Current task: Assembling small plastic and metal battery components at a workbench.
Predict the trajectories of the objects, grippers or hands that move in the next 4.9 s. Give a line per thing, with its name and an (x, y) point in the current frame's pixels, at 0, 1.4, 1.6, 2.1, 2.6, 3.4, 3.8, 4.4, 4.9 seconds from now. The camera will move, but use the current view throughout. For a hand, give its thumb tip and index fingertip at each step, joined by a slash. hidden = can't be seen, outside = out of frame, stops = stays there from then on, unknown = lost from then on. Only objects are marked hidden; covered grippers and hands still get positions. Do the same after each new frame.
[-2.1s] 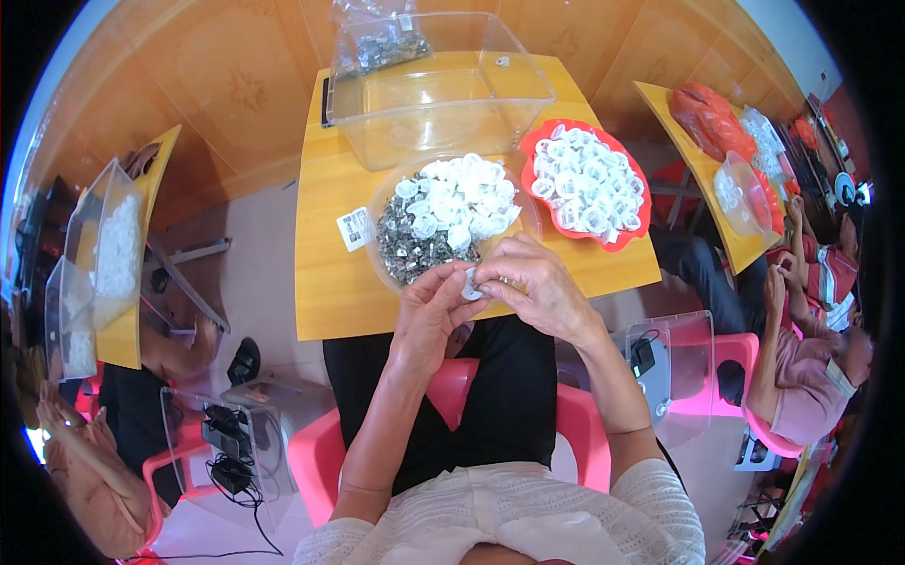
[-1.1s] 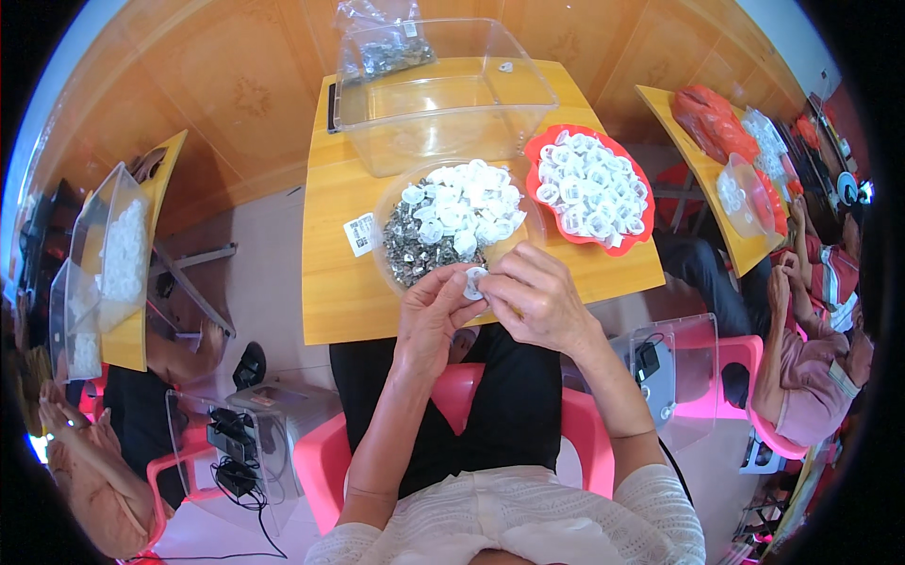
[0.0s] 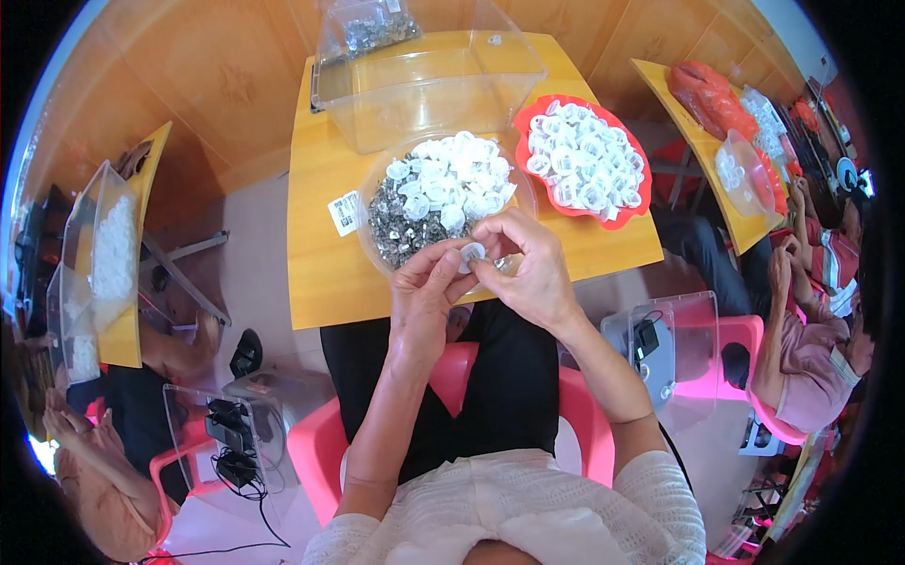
white round plastic cap: (471, 257) (591, 169) (599, 124) hidden hidden hidden hidden hidden hidden
white round plastic cap: hidden hidden hidden hidden (480, 205) (459, 257) (438, 242) (455, 261) (436, 265)
left hand: (451, 251)/(466, 241) (336, 247)/(327, 232) (345, 249)/(338, 236) (349, 253)/(346, 243) (350, 252)/(347, 242) (450, 255)/(447, 237) (431, 250)/(424, 246) (430, 252)/(453, 241) (412, 261)/(434, 247)
right hand: (479, 261)/(483, 237) (586, 164)/(590, 156) (598, 125)/(602, 118) (501, 205)/(497, 194) (490, 206)/(484, 193) (470, 239)/(462, 238) (450, 249)/(452, 237) (471, 244)/(459, 229) (513, 246)/(512, 239)

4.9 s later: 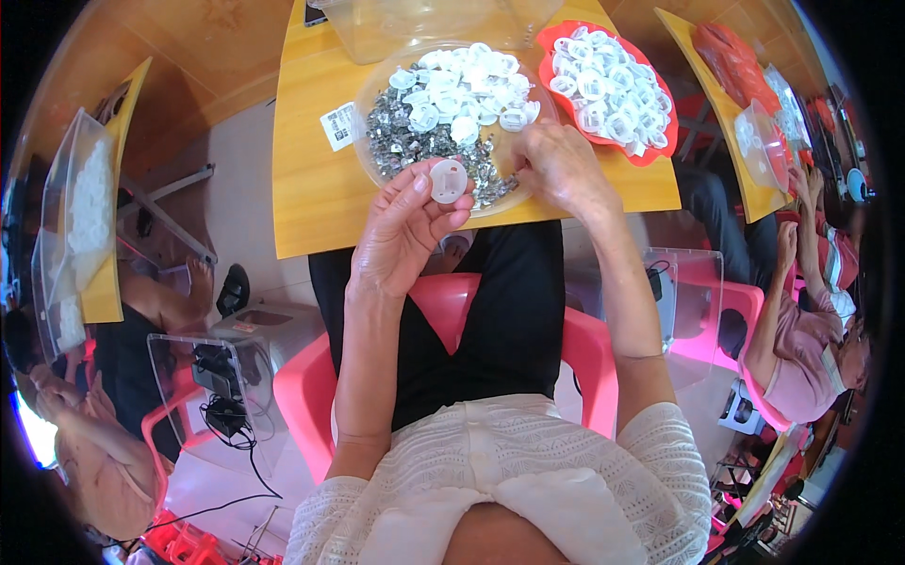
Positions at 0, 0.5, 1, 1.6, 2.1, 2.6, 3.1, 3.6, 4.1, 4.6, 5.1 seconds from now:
white round plastic cap: (448, 181) (451, 185) (445, 186) (453, 177) (458, 176) (463, 180) (460, 177) (459, 174) (461, 167) (470, 171) (473, 175)
small metal contact clip: hidden hidden (497, 152) (466, 183) (468, 182) (471, 182) (473, 181) hidden hidden hidden hidden
left hand: (420, 174)/(446, 160) (422, 178)/(449, 164) (418, 179)/(443, 166) (430, 179)/(445, 155) (445, 179)/(453, 154) (443, 178)/(455, 156) (439, 182)/(450, 155) (446, 185)/(450, 155) (455, 184)/(457, 154) (447, 180)/(456, 148) (455, 184)/(460, 153)
right hand: (529, 171)/(528, 163) (523, 160)/(524, 159) (515, 155)/(511, 148) (482, 185)/(485, 173) (482, 187)/(478, 171) (482, 182)/(480, 169) (492, 184)/(490, 174) (481, 181)/(481, 173) (484, 177)/(485, 169) (482, 175)/(481, 151) (480, 176)/(483, 159)

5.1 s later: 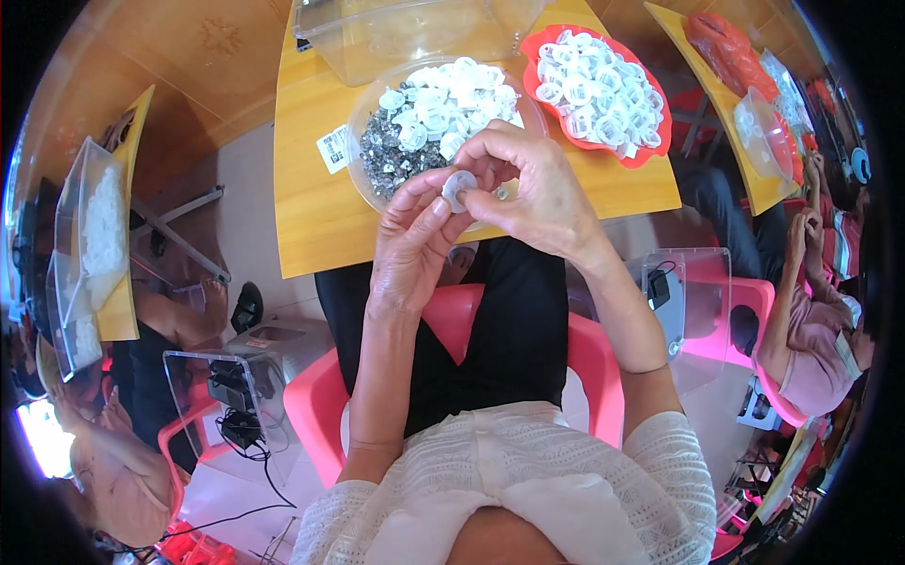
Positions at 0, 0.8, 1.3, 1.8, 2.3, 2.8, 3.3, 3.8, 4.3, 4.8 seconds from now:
white round plastic cap: (458, 191) (539, 111) (589, 50) hidden hidden hidden hidden hidden hidden hidden
white round plastic cap: (501, 132) (501, 132) (501, 132) (501, 132) (501, 140) (460, 184) (426, 233) (418, 231) (425, 235) (434, 238)
left hand: (441, 201)/(445, 170) (379, 194)/(375, 165) (344, 187)/(332, 176) (345, 192)/(335, 179) (343, 191)/(336, 180) (370, 204)/(360, 178) (412, 248)/(404, 206) (408, 244)/(406, 213) (407, 242)/(415, 213) (402, 233)/(431, 211)
right hand: (464, 192)/(466, 175) (557, 112)/(558, 103) (580, 47)/(578, 41) (555, 97)/(547, 90) (515, 131)/(513, 125) (471, 182)/(467, 166) (441, 220)/(434, 202) (503, 150)/(499, 141) (492, 154)/(484, 146) (494, 154)/(488, 145)

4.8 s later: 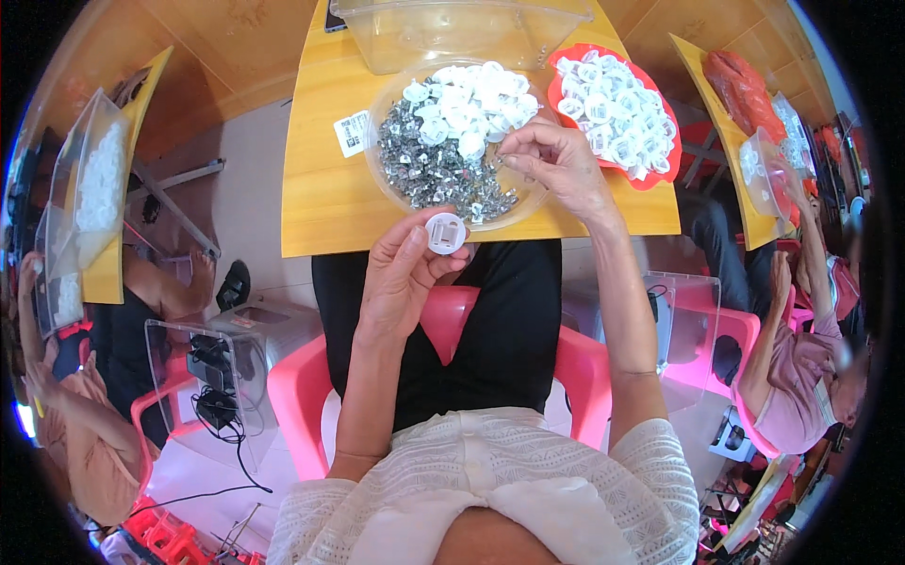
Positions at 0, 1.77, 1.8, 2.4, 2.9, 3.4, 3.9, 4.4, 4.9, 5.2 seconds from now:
white round plastic cap: (445, 233) (438, 228) (438, 228) (435, 224) (434, 241) (443, 242) (431, 234) (454, 196) (661, 114) (643, 112)
small metal contact clip: (498, 160) (442, 233) (442, 233) hidden hidden hidden hidden hidden hidden hidden
left hand: (415, 225)/(444, 207) (420, 235)/(431, 202) (420, 236)/(430, 203) (438, 248)/(426, 212) (413, 260)/(414, 221) (426, 260)/(426, 224) (421, 253)/(417, 216) (389, 221)/(378, 178) (334, 166)/(331, 156) (335, 173)/(332, 162)
right hand: (511, 160)/(506, 151) (462, 242)/(455, 231) (460, 240)/(453, 230) (450, 233)/(453, 225) (450, 237)/(458, 211) (451, 248)/(449, 222) (445, 236)/(452, 215) (470, 192)/(482, 183) (657, 107)/(666, 112) (645, 109)/(650, 108)

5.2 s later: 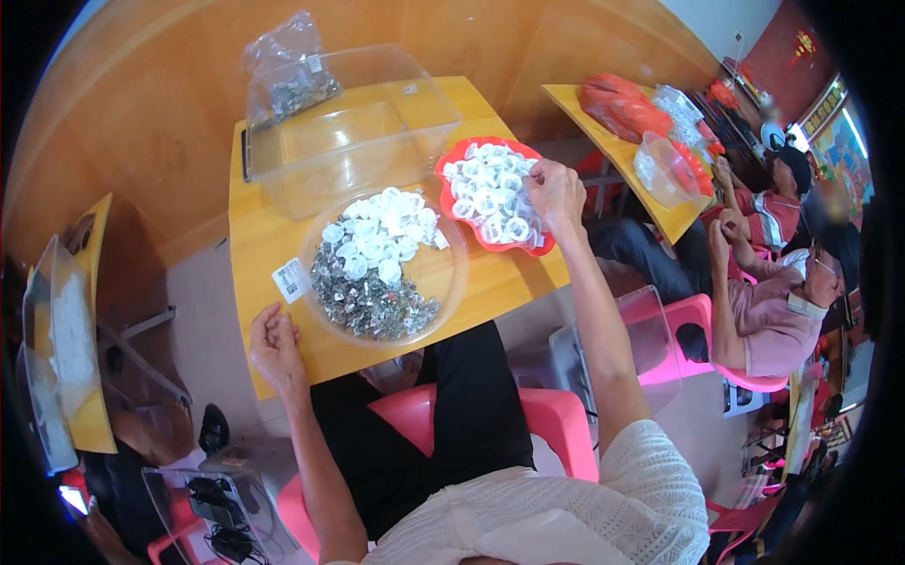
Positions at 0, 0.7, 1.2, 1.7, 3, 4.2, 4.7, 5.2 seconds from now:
white round plastic cap: (440, 240) (438, 237) (437, 241) (386, 323) (395, 367) hidden (381, 362) (379, 363)
left hand: (284, 315)/(279, 306) (287, 314)/(283, 304) (286, 313)/(283, 303) (380, 331)/(380, 304) (374, 372)/(390, 340) unknown
right hand: (531, 177)/(536, 173) (453, 240)/(451, 233) (447, 246)/(440, 231) (403, 341)/(387, 328) (415, 377)/(379, 348) (437, 253)/(437, 248) (455, 251)/(453, 246) (442, 261)/(439, 260)

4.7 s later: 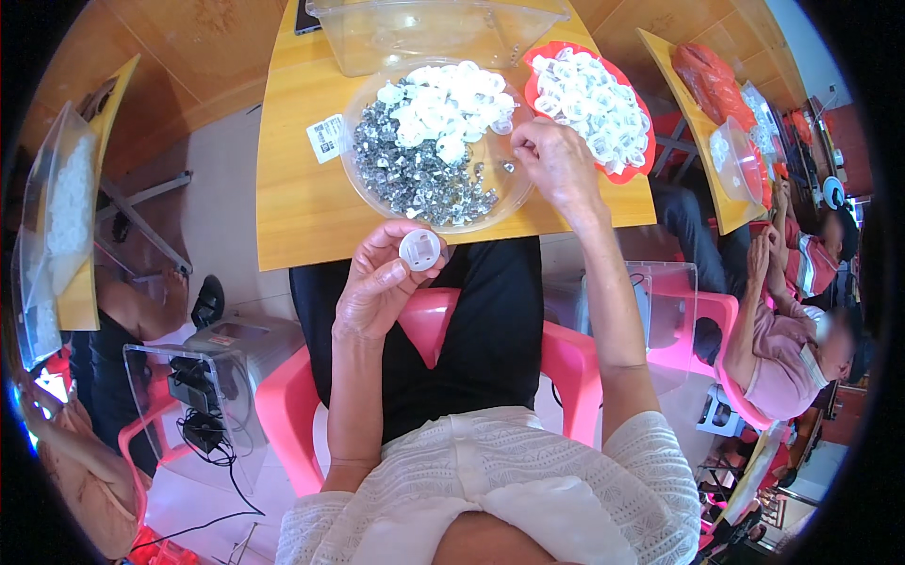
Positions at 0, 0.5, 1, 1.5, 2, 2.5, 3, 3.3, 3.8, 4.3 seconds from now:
white round plastic cap: (420, 250) (416, 250) (426, 247) (446, 240) (446, 241) (454, 245) (456, 237) (456, 238) (463, 254) (469, 261)
small metal contact clip: hidden hidden (474, 196) (452, 251) (457, 245) (457, 252) hidden hidden hidden hidden
left hand: (398, 267)/(418, 228) (394, 268)/(413, 230) (413, 271)/(419, 227) (445, 266)/(437, 220) (438, 262)/(439, 216) (448, 272)/(444, 222) (455, 260)/(451, 220) (455, 260)/(450, 220) (462, 276)/(459, 238) (450, 278)/(458, 238)
right hand: (525, 149)/(524, 144) (507, 157)/(505, 155) (481, 200)/(482, 189) (463, 254)/(469, 242) (472, 250)/(473, 236) (469, 256)/(472, 246) (474, 248)/(476, 240) (474, 246)/(476, 244) (472, 257)/(484, 241) (475, 265)/(477, 233)

